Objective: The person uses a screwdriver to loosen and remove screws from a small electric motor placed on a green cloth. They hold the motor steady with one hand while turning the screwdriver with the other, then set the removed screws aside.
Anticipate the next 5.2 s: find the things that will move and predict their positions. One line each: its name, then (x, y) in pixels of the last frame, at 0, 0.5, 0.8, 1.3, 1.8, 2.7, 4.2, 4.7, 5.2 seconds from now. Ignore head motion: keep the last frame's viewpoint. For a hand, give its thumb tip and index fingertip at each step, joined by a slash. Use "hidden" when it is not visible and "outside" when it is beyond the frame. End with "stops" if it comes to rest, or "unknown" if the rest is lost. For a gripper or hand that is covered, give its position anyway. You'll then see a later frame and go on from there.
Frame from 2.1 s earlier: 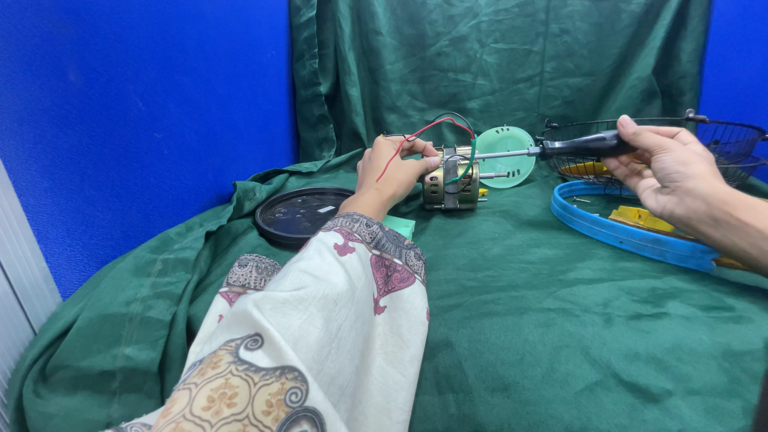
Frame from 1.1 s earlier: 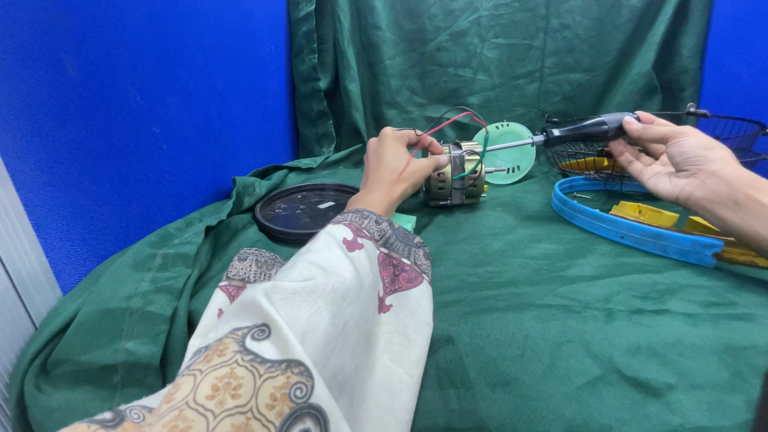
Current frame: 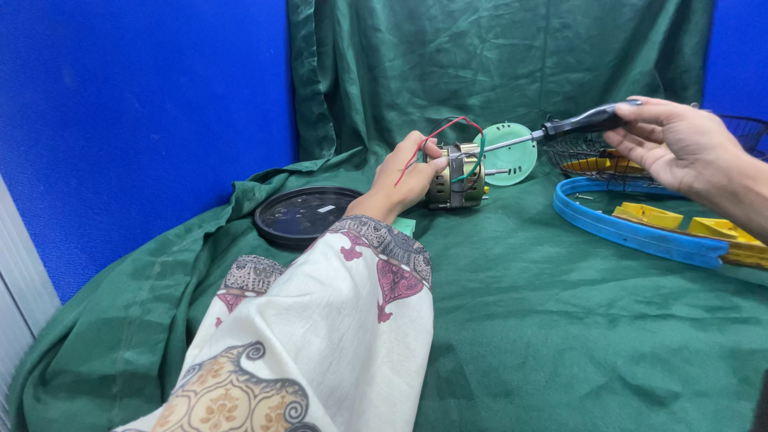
black-handled screwdriver: (556, 130) (560, 129) (563, 144) (556, 168) (565, 153) (563, 154) (561, 157) stops
right hand: (628, 108)/(628, 105) (626, 113)/(600, 133) (611, 132)/(584, 133) (590, 200)/(569, 166) (613, 138)/(590, 134) (604, 137)/(601, 172) (607, 177)/(586, 145) (609, 147)/(603, 135) (594, 197)/(586, 166)

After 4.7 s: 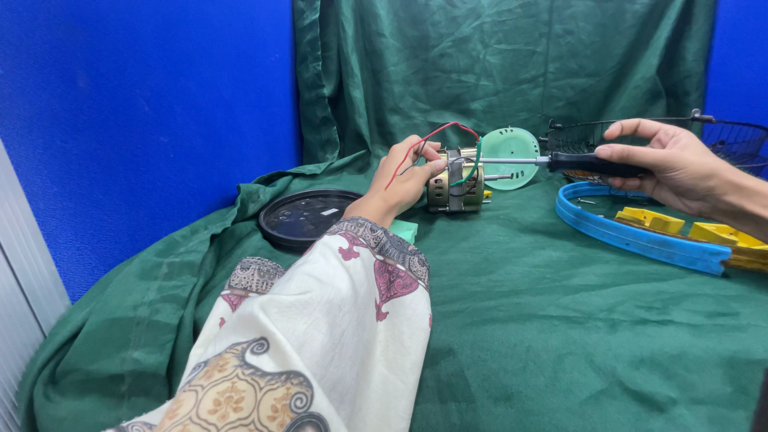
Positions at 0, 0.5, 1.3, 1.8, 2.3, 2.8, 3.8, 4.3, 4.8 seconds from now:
black-handled screwdriver: (560, 161) (560, 163) (560, 158) (564, 142) (562, 147) (563, 150) (576, 163) (500, 133) (497, 144)
left hand: (443, 163)/(434, 161) (444, 161)/(433, 159) (442, 161)/(432, 160) (444, 160)/(434, 159) (442, 161)/(432, 160) (442, 160)/(432, 158) (440, 159)/(431, 157) (444, 158)/(437, 153) (450, 152)/(447, 148)
right hand: (610, 152)/(604, 139) (595, 201)/(587, 170) (620, 161)/(600, 145) (616, 124)/(602, 109) (625, 143)/(614, 134) (613, 131)/(599, 136) (602, 184)/(601, 168) (487, 158)/(483, 153) (490, 168)/(480, 160)

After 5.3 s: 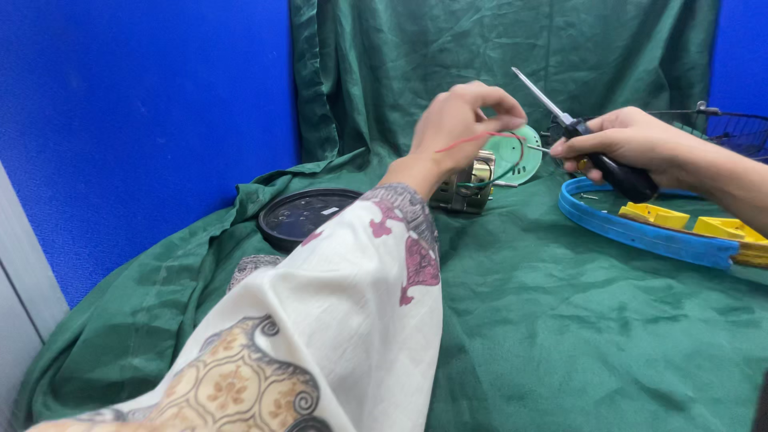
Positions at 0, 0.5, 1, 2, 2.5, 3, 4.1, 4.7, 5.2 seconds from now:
black-handled screwdriver: (577, 130) (592, 162) (580, 158) (563, 136) (566, 157) (567, 157) (555, 160) (564, 180) (566, 156)
brass electric motor with wires: (463, 182) (474, 171) (465, 185) (467, 177) (462, 183) (456, 184) (458, 182) (466, 184) (467, 180)
long silver screw: (540, 149) (565, 191) (540, 223) stops
left hand: (512, 128)/(513, 120) (529, 155)/(548, 151) (472, 151)/(470, 164) (482, 208)/(469, 149) (490, 188)/(453, 138) (479, 189)/(470, 152) (476, 203)/(427, 132) (477, 231)/(465, 122) (475, 226)/(470, 139)
right hand: (560, 155)/(564, 164) (581, 186)/(584, 195) (565, 181)/(566, 190) (554, 161)/(558, 164) (567, 163)/(571, 181) (565, 164)/(604, 192) (540, 168)/(578, 180) (548, 186)/(615, 199) (550, 160)/(619, 183)

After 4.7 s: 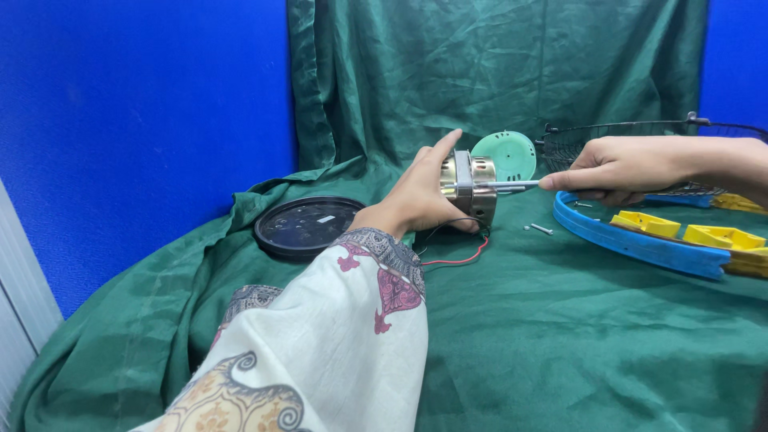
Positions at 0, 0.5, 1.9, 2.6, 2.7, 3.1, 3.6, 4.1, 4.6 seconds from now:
black-handled screwdriver: (562, 182) (563, 158) (560, 196) (560, 197) (560, 196) (559, 196) (559, 194) (571, 194) (580, 170)
left hand: (475, 233)/(462, 125) (472, 229)/(467, 142) (465, 218)/(463, 146) (474, 224)/(463, 143) stops
right hand: (545, 189)/(612, 202) (547, 163)/(616, 185) (541, 200)/(607, 215) (541, 196)/(607, 214) (540, 195)/(606, 213) (539, 199)/(608, 211) (536, 195)/(606, 211) (582, 211)/(569, 206) (603, 174)/(585, 171)

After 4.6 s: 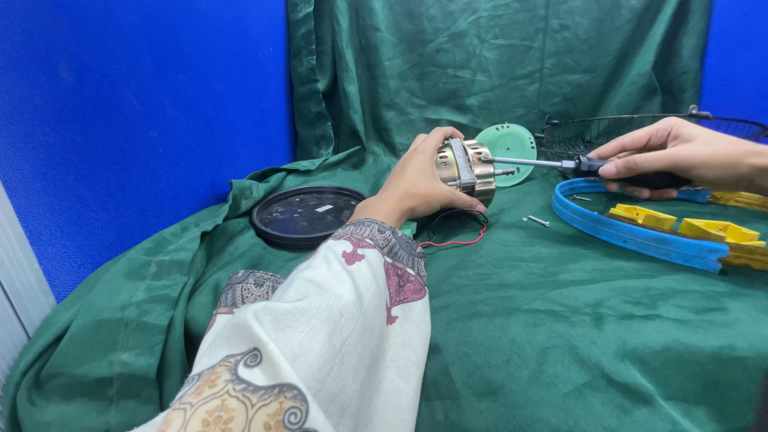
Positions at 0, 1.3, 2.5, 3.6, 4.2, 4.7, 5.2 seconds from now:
black-handled screwdriver: (584, 166) (573, 186) (587, 176) (558, 161) (576, 206) (561, 214) (565, 172)
left hand: (478, 213)/(461, 137) (460, 204)/(454, 129) (480, 221)/(480, 125) (478, 203)/(457, 130) (490, 193)/(449, 130) (482, 187)/(445, 139) (467, 174)/(460, 139)
right hand: (608, 170)/(590, 167) (572, 181)/(603, 214) (620, 164)/(602, 188) (590, 185)/(566, 155) (575, 208)/(547, 186) (558, 247)/(526, 231) (567, 186)/(547, 166)

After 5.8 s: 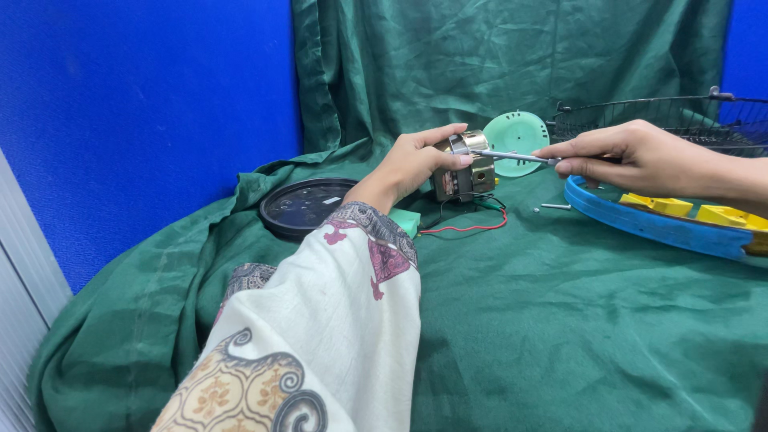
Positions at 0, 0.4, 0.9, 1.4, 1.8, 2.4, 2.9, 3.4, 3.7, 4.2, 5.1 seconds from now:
black-handled screwdriver: (559, 162) (556, 168) (556, 166) (555, 156) (554, 142) (552, 153) (539, 145) (565, 124) (567, 132) (566, 121) (567, 131)
left hand: (467, 162)/(467, 127) (460, 159)/(469, 126) (459, 157)/(470, 128) (456, 151)/(472, 130) (460, 157)/(472, 132) (467, 161)/(477, 130) (484, 153)/(484, 144) (484, 148)/(479, 136) (484, 148)/(454, 117) (476, 149)/(455, 139) (440, 142)/(449, 135)
right hand: (561, 175)/(539, 158) (556, 173)/(538, 163) (555, 169)/(539, 165) (556, 160)/(540, 155) (559, 164)/(531, 141) (555, 178)/(531, 154) (555, 171)/(530, 146) (630, 80)/(607, 111) (661, 69)/(626, 102) (634, 101)/(634, 71) (637, 103)/(630, 101)

